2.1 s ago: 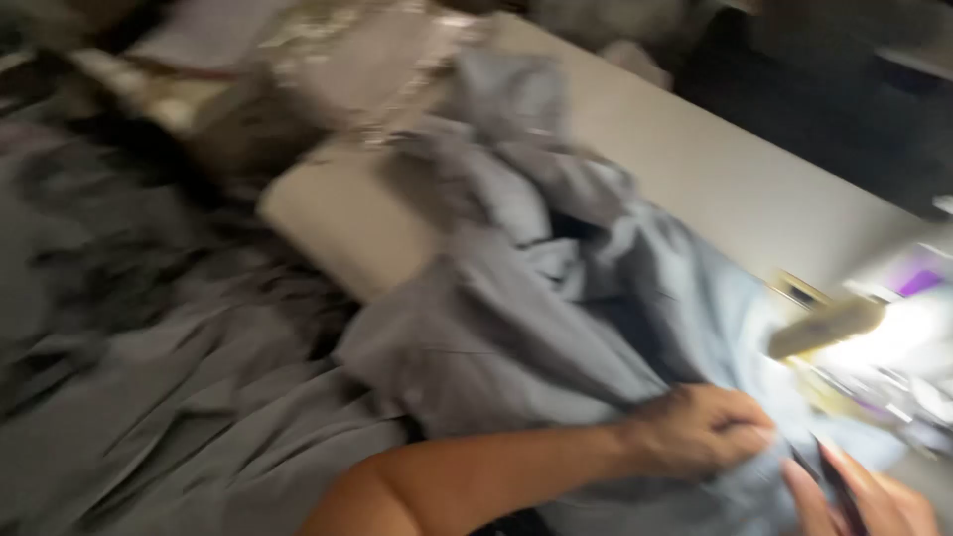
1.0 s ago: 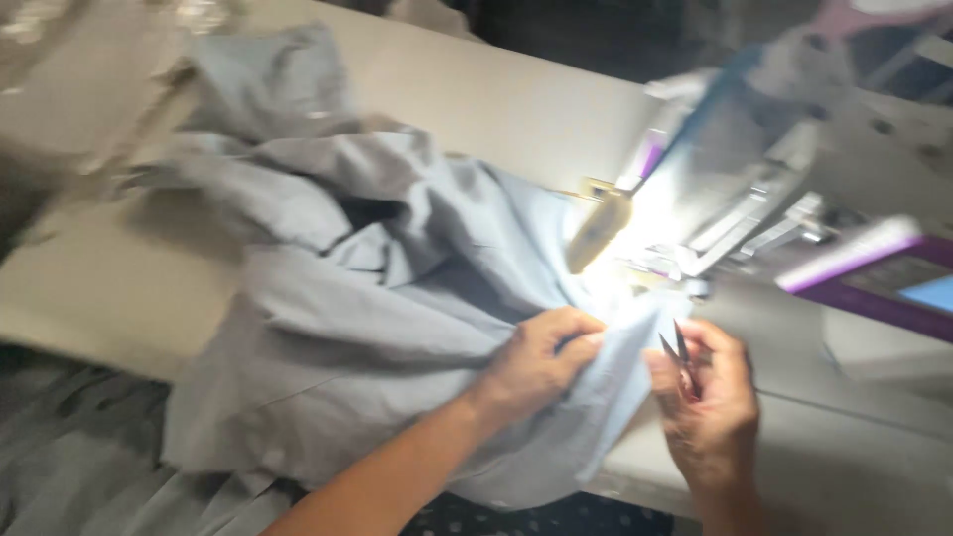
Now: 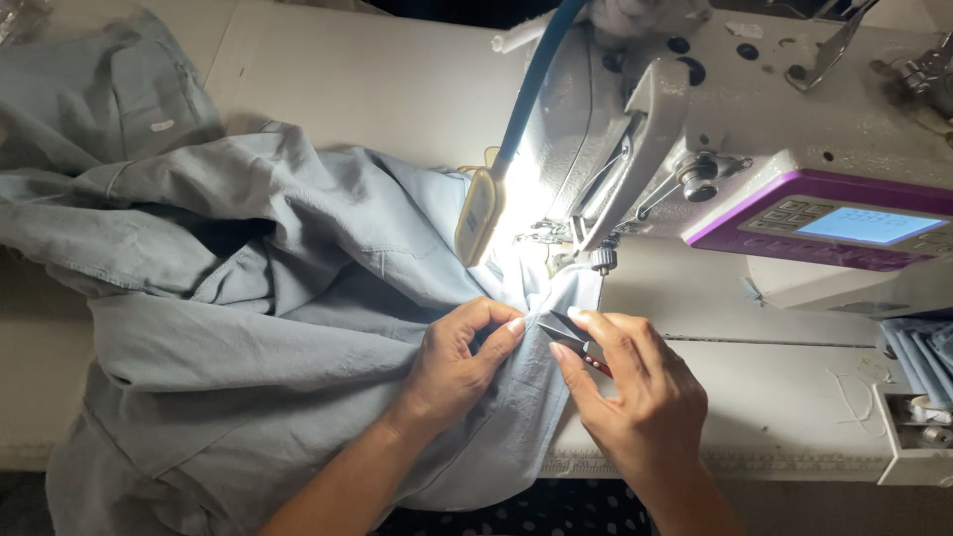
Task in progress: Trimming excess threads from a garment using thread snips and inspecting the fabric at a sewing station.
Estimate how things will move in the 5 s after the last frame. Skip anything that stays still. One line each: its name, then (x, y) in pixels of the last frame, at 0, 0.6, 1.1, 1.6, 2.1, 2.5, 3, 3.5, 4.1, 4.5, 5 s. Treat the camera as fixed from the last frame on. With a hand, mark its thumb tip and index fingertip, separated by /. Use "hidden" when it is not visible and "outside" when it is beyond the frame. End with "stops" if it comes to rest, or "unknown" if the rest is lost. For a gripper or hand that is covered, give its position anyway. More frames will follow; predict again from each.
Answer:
red-handled thread snips: (587, 350) (583, 345) (574, 342) (586, 350) (584, 336) (591, 342) (592, 359) (595, 351) (581, 368) (614, 360) (587, 368)
left hand: (521, 325)/(525, 330) (519, 324)/(524, 330) (520, 324)/(526, 330) (521, 322)/(526, 330) (523, 327)/(525, 334) (527, 333)/(536, 311) (533, 345)/(531, 347) (534, 350)/(529, 348) (525, 334)/(524, 343) (542, 325)/(529, 330) (522, 345)/(525, 353)
right hand: (562, 337)/(581, 317) (552, 336)/(573, 312) (553, 335)/(567, 317) (553, 343)/(573, 313) (556, 341)/(562, 309) (558, 346)/(565, 308) (556, 359)/(573, 326) (565, 339)/(571, 323) (553, 354)/(561, 342) (567, 343)/(567, 336) (535, 353)/(540, 352)

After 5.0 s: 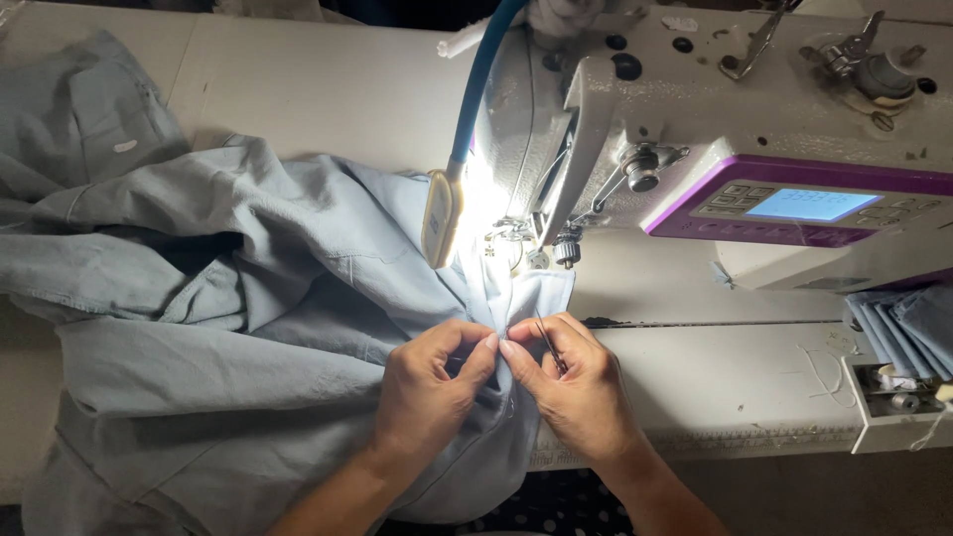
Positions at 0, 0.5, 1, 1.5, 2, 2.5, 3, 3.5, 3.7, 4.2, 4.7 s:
red-handled thread snips: (558, 359) (553, 349) (551, 348) (572, 397) (558, 412) (550, 412) (549, 412) (587, 370) (606, 375) (591, 334) (555, 303)
left hand: (493, 341)/(497, 349) (493, 337)/(494, 345) (498, 334)/(493, 342) (495, 326)/(497, 336) (495, 327)/(493, 338) (495, 330)/(492, 338) (495, 329)/(493, 339) (491, 329)/(491, 338) (501, 347)/(510, 328) (504, 348)/(504, 330) (498, 307)/(477, 292)
right hand: (507, 348)/(512, 347) (511, 340)/(513, 347) (515, 337)/(518, 347) (550, 355)/(524, 345) (541, 366)/(527, 353) (538, 361)/(518, 354) (535, 363)/(513, 361) (534, 352)/(546, 360) (554, 353)/(576, 374) (553, 319)/(546, 293) (510, 293)/(517, 270)

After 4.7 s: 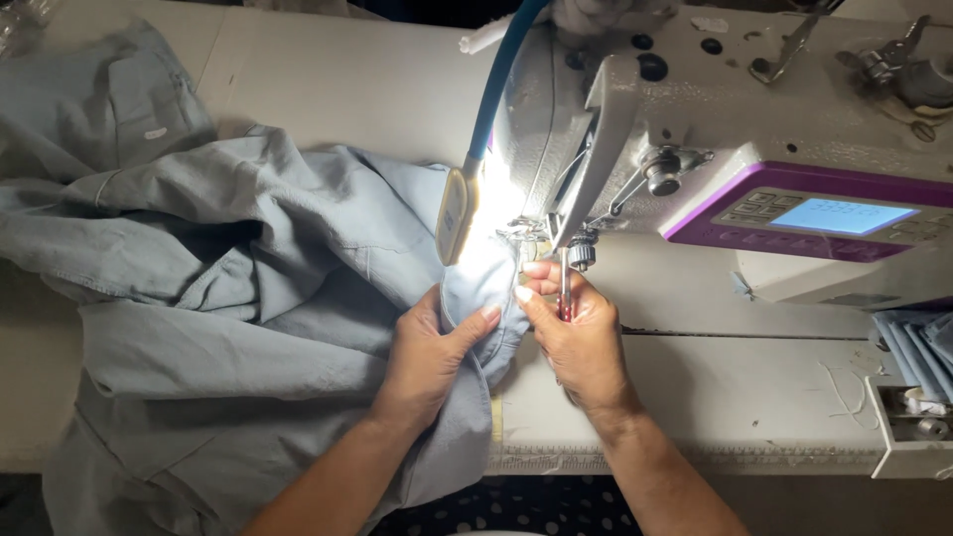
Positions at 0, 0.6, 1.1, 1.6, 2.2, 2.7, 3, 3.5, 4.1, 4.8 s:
red-handled thread snips: (566, 305) (563, 314) (549, 330) (542, 325) (542, 325) (544, 326) (546, 327) (567, 336) stops
right hand: (521, 293)/(529, 270) (535, 302)/(549, 271) (531, 326)/(543, 296) (523, 326)/(536, 296) (524, 325)/(525, 301) (527, 321)/(524, 303) (527, 321)/(524, 306) (529, 321)/(526, 316) (525, 308)/(527, 313) (518, 320)/(521, 312)

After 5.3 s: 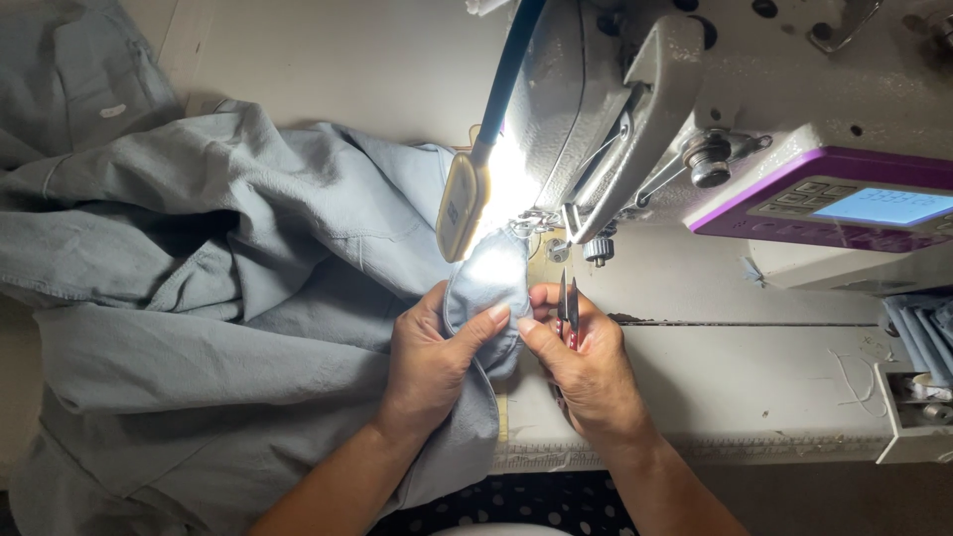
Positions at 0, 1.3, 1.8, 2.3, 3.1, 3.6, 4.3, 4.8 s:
red-handled thread snips: (569, 333) (568, 345) (591, 330) (600, 331) (570, 325) (565, 318) (576, 350) (561, 344)
right hand: (524, 324)/(528, 296) (526, 319)/(532, 318) (539, 312)/(544, 315) (552, 314)/(552, 320) (524, 311)/(529, 307) (524, 295)/(523, 299) (541, 350)/(562, 310) (540, 335)/(557, 309)

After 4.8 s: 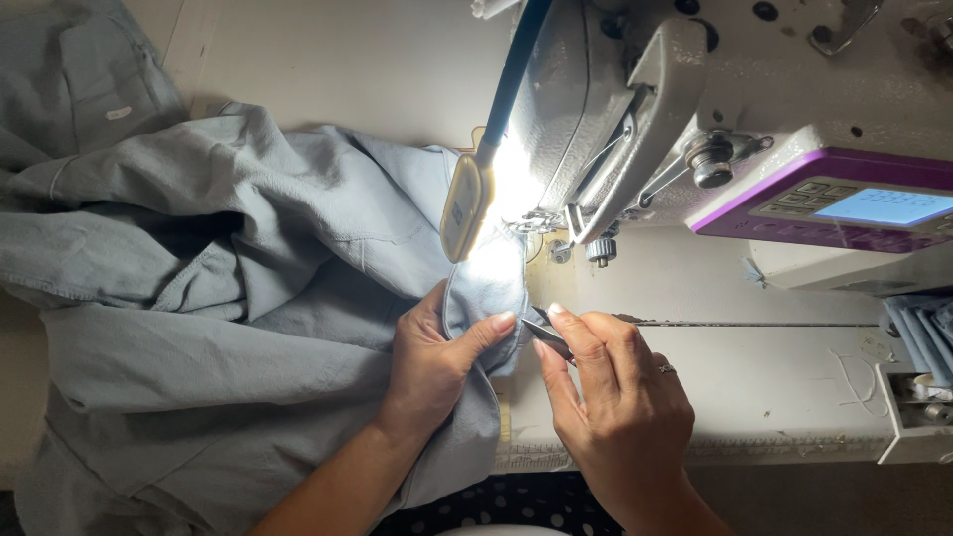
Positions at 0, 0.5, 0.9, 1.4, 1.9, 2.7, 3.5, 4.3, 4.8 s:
red-handled thread snips: (563, 344) (553, 335) (544, 327) (543, 328) (581, 338) (579, 328) (583, 344) (575, 368) (586, 326)
right hand: (542, 336)/(559, 309) (536, 329)/(555, 306) (530, 329)/(544, 305) (535, 328)/(541, 313) (536, 309)/(536, 310) (536, 305)/(536, 312) (545, 324)/(554, 343) (537, 354)/(541, 366) (554, 303)/(551, 300)

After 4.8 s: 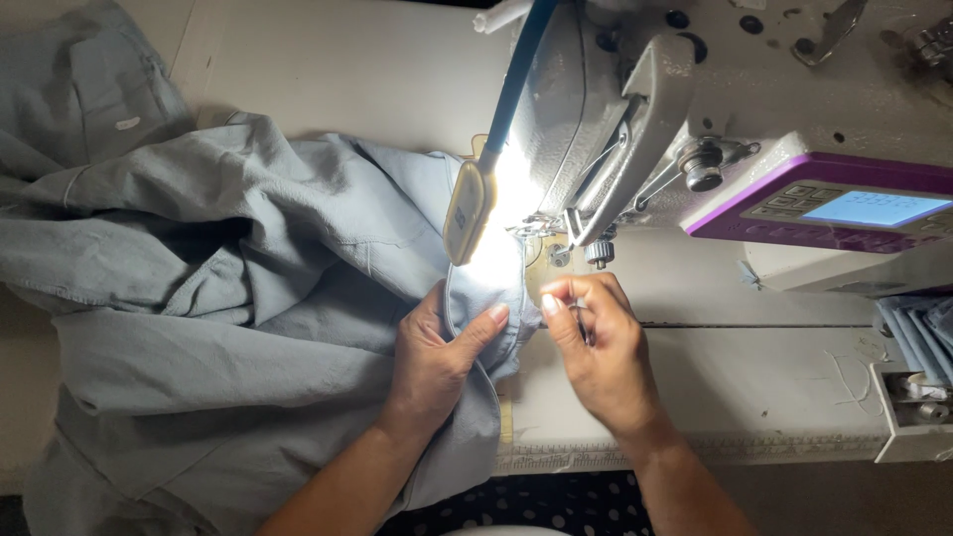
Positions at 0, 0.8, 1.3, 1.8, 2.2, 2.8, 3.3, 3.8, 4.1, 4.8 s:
red-handled thread snips: (582, 325) (577, 323) (571, 325) (572, 323) (568, 330) (584, 351) (602, 334) (574, 330) (577, 347) (591, 323)
right hand: (551, 303)/(548, 300) (542, 305)/(542, 320) (534, 302)/(537, 317) (535, 303)/(534, 310) (518, 327)/(521, 303) (529, 329)/(533, 323) (558, 309)/(565, 316) (551, 306)/(559, 312) (533, 320)/(537, 321) (556, 311)/(569, 305)

